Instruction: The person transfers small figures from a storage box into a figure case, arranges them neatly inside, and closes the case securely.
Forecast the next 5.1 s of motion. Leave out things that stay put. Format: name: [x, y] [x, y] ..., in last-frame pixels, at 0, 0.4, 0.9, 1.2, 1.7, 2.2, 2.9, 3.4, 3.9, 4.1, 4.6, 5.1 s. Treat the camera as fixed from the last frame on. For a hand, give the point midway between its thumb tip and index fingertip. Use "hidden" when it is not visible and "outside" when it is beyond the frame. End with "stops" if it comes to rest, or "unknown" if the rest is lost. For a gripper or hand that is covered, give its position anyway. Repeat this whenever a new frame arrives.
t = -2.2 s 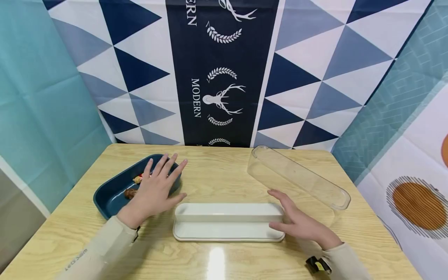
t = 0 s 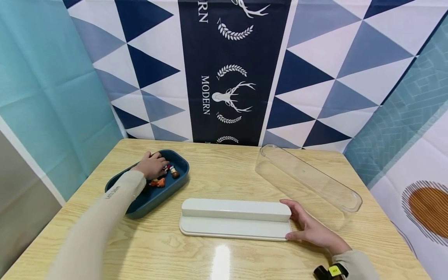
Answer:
black, white and pink figure: [167, 167] [166, 167] [163, 164] [159, 152] [173, 154] [198, 164] [235, 190] [257, 205] [271, 213] [273, 215] [276, 220] [276, 221]
left hand: [176, 168] [175, 169] [172, 166] [169, 155] [187, 155] [211, 163] [246, 194] [267, 209] [281, 219] [284, 220] [285, 226] [285, 227]

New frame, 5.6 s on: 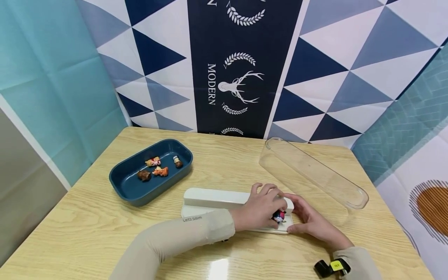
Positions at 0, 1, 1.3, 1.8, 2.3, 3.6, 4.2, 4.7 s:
brown-haired figure in cream top: [178, 162] [178, 162] [178, 162] [178, 162] [178, 162] [173, 145] [178, 139] [194, 154]
left hand: [289, 219] [240, 169] [214, 153] [191, 146] [186, 161] [183, 145] [193, 142] [210, 151]

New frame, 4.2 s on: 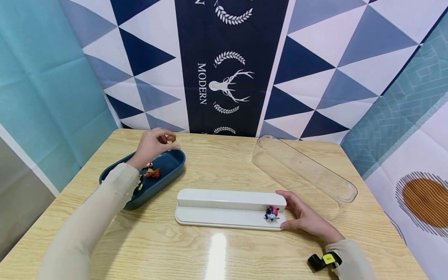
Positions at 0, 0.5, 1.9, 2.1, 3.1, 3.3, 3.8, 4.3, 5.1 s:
brown-haired figure in cream top: [169, 139] [186, 154] [234, 198] [238, 201] [257, 209] [258, 209] [260, 210] stops
left hand: [185, 142] [202, 150] [242, 198] [247, 200] [267, 212] [268, 211] [268, 212] [268, 207] [272, 213]

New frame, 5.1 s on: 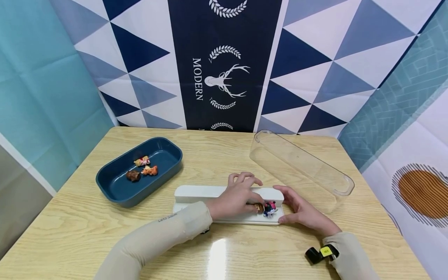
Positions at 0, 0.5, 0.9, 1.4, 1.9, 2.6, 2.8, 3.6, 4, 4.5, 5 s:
left hand: [269, 208] [267, 210] [267, 203] [270, 203] [268, 208] [266, 209] [267, 209] [264, 199] [246, 185] [218, 171] [184, 154]

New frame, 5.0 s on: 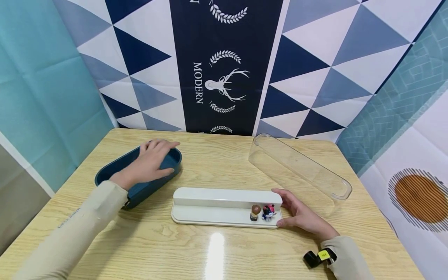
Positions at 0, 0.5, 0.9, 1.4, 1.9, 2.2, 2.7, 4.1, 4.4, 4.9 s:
orange tiger figure: [150, 172] [150, 172] [150, 172] [152, 169] [156, 160] [155, 154] [165, 152] [198, 161] [205, 169] [222, 187]
left hand: [184, 156] [165, 155] [163, 159] [162, 172] [165, 164] [167, 156] [179, 152] [206, 160] [214, 167] [230, 185]

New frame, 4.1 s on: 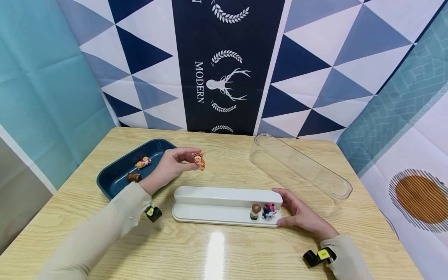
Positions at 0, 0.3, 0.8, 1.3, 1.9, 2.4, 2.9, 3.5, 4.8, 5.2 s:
orange tiger figure: [199, 160] [206, 168] [223, 186] [236, 201] [239, 210] stops
left hand: [207, 159] [214, 166] [230, 184] [244, 200] [248, 211] [246, 214] [249, 210] [238, 199] [166, 162] [153, 167]

